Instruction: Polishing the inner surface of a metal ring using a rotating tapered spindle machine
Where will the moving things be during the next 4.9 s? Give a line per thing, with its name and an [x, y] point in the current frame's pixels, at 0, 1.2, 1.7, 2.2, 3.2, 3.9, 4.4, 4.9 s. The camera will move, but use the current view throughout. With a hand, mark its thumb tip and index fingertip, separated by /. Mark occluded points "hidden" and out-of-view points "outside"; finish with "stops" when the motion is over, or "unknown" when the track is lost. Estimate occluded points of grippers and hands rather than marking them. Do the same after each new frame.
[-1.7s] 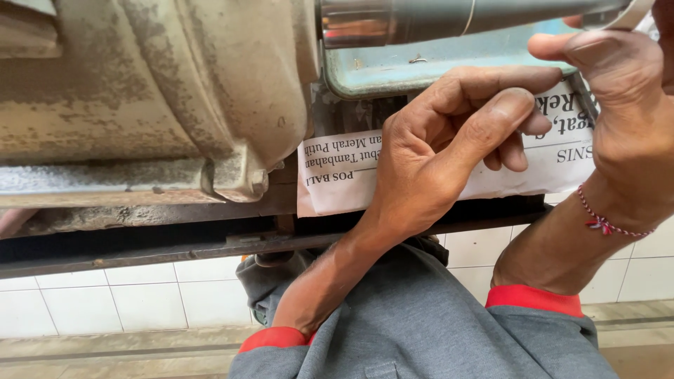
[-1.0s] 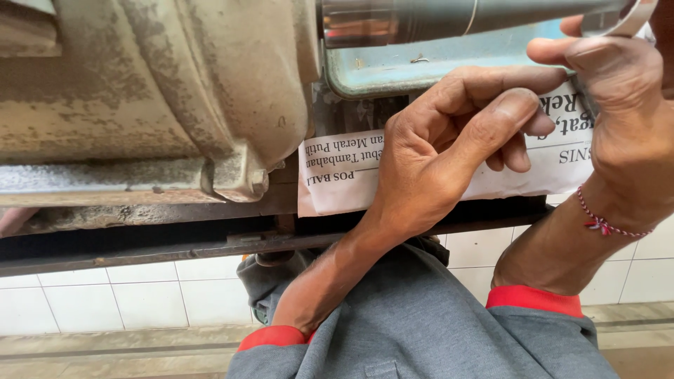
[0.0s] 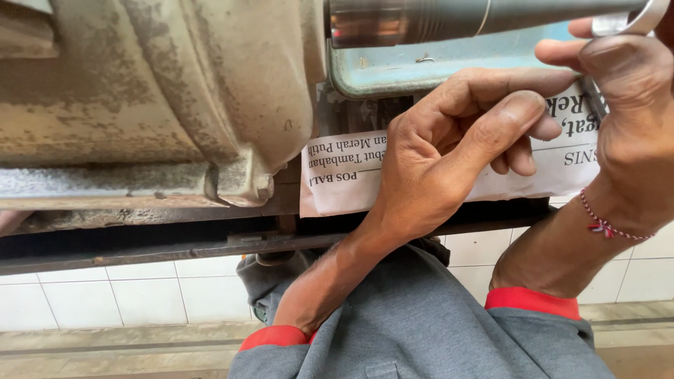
wide silver ring: [636, 19] [661, 7] [632, 11] [628, 15] [619, 23] [608, 21] [569, 18] [567, 15]
left hand: [526, 106]/[557, 76] [527, 105]/[558, 79] [528, 104]/[559, 78] [528, 104]/[559, 77] [525, 108]/[555, 82] [524, 108]/[556, 77] [524, 103]/[555, 79] [513, 105]/[527, 86]
right hand: [611, 39]/[562, 48] [632, 26]/[615, 35] [602, 11]/[631, 10] [627, 8]/[595, 31] [605, 50]/[570, 58] [599, 52]/[550, 55] [577, 27]/[609, 16] [571, 33]/outside

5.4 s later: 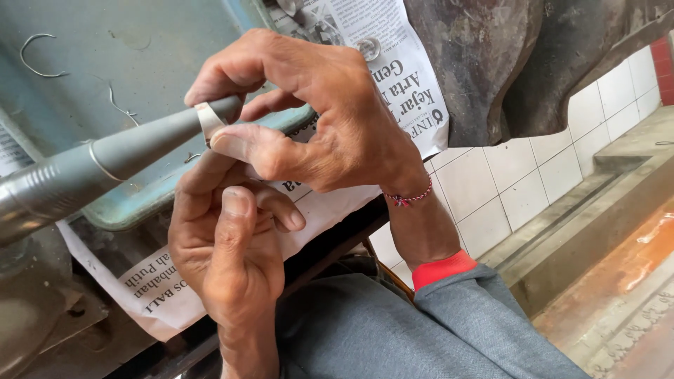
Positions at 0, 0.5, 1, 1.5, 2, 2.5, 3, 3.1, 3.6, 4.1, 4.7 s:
wide silver ring: [210, 123] [211, 123] [208, 128] [206, 126] [213, 121] [214, 121] [211, 119] [226, 111] [355, 62] [389, 46] [390, 23]
left hand: [234, 197]/[228, 147] [238, 199]/[227, 145] [237, 201]/[227, 147] [237, 201]/[227, 147] [244, 194]/[238, 135] [242, 199]/[235, 136] [241, 194]/[235, 141] [250, 188]/[246, 142] [253, 175]/[268, 146] stops
right hand: [223, 134]/[204, 100] [223, 131]/[207, 102] [216, 139]/[202, 98] [220, 132]/[207, 102] [229, 126]/[207, 91] [223, 126]/[207, 88] [229, 129]/[204, 92] [245, 121]/[220, 85] [358, 84]/[367, 31] [402, 57]/[388, 20] [407, 26]/[394, 7]

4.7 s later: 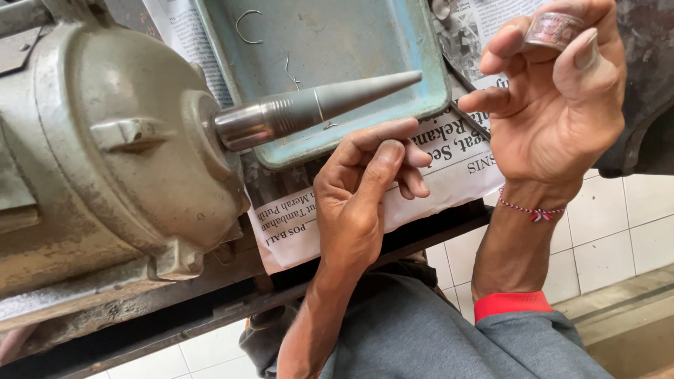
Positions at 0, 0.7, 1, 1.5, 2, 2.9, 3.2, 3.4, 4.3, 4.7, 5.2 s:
wide silver ring: [554, 32] [548, 24] [532, 38] [535, 47] [500, 56] [429, 86] [429, 87] [430, 88] [414, 91] [418, 89] [419, 84]
right hand: [578, 35]/[558, 18] [562, 43]/[559, 19] [559, 39]/[531, 43] [547, 52]/[547, 9] [490, 80]/[516, 28] [430, 93]/[447, 60] [426, 90]/[440, 63] [429, 93]/[438, 61] [416, 88]/[421, 63] [422, 88]/[422, 60] [431, 85]/[430, 55]

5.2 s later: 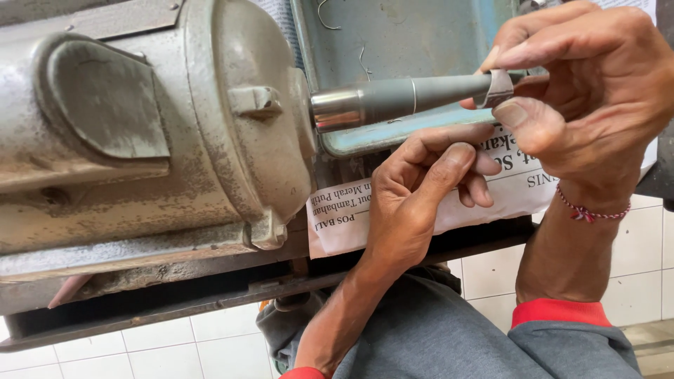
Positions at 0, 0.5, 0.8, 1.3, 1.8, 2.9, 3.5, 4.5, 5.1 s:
wide silver ring: [495, 88] [489, 92] [488, 91] [494, 91] [581, 60] [617, 67] [615, 67] [599, 76] [551, 78]
right hand: [507, 91]/[514, 60] [497, 85]/[503, 62] [495, 87]/[499, 64] [502, 88]/[512, 63] [602, 58]/[598, 30] [628, 78]/[633, 31] [614, 85]/[615, 36] [583, 93]/[610, 40] [529, 93]/[554, 56]

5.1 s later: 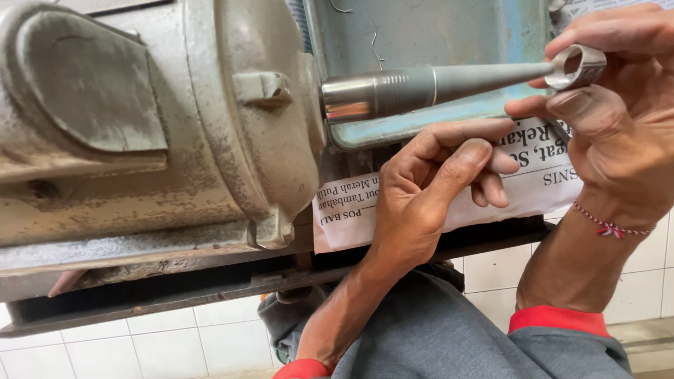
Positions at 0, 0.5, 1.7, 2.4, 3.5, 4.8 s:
wide silver ring: [575, 67] [535, 81] [574, 63] [558, 102] [527, 83] [523, 78]
right hand: [550, 83]/[580, 43] [517, 84]/[557, 56] [553, 70]/[608, 44] [577, 93]/[586, 78] [504, 96]/[548, 65] [513, 84]/[553, 57]

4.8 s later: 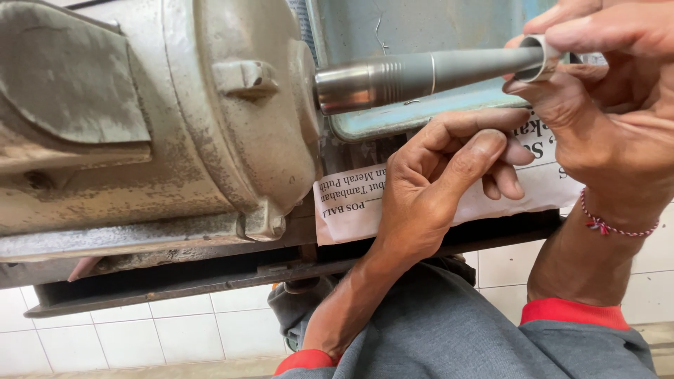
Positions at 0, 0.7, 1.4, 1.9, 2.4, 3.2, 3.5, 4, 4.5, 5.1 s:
wide silver ring: [537, 59] [598, 41] [548, 61] [618, 19] [623, 29] [629, 44] [627, 40] hidden hidden hidden
silver ring: hidden hidden hidden hidden hidden hidden hidden hidden outside [582, 41]
left hand: [493, 140]/[519, 115] [490, 136]/[517, 117] [489, 138]/[515, 115] [490, 137]/[516, 119] [493, 138]/[520, 118] [495, 140]/[519, 121] [495, 145]/[519, 123] [499, 152]/[523, 127] [491, 111]/[510, 70] [493, 100]/[520, 77]
right hand: [526, 66]/[571, 35] [564, 48]/[631, 26] [531, 65]/[581, 45] [581, 39]/[624, 14] unknown

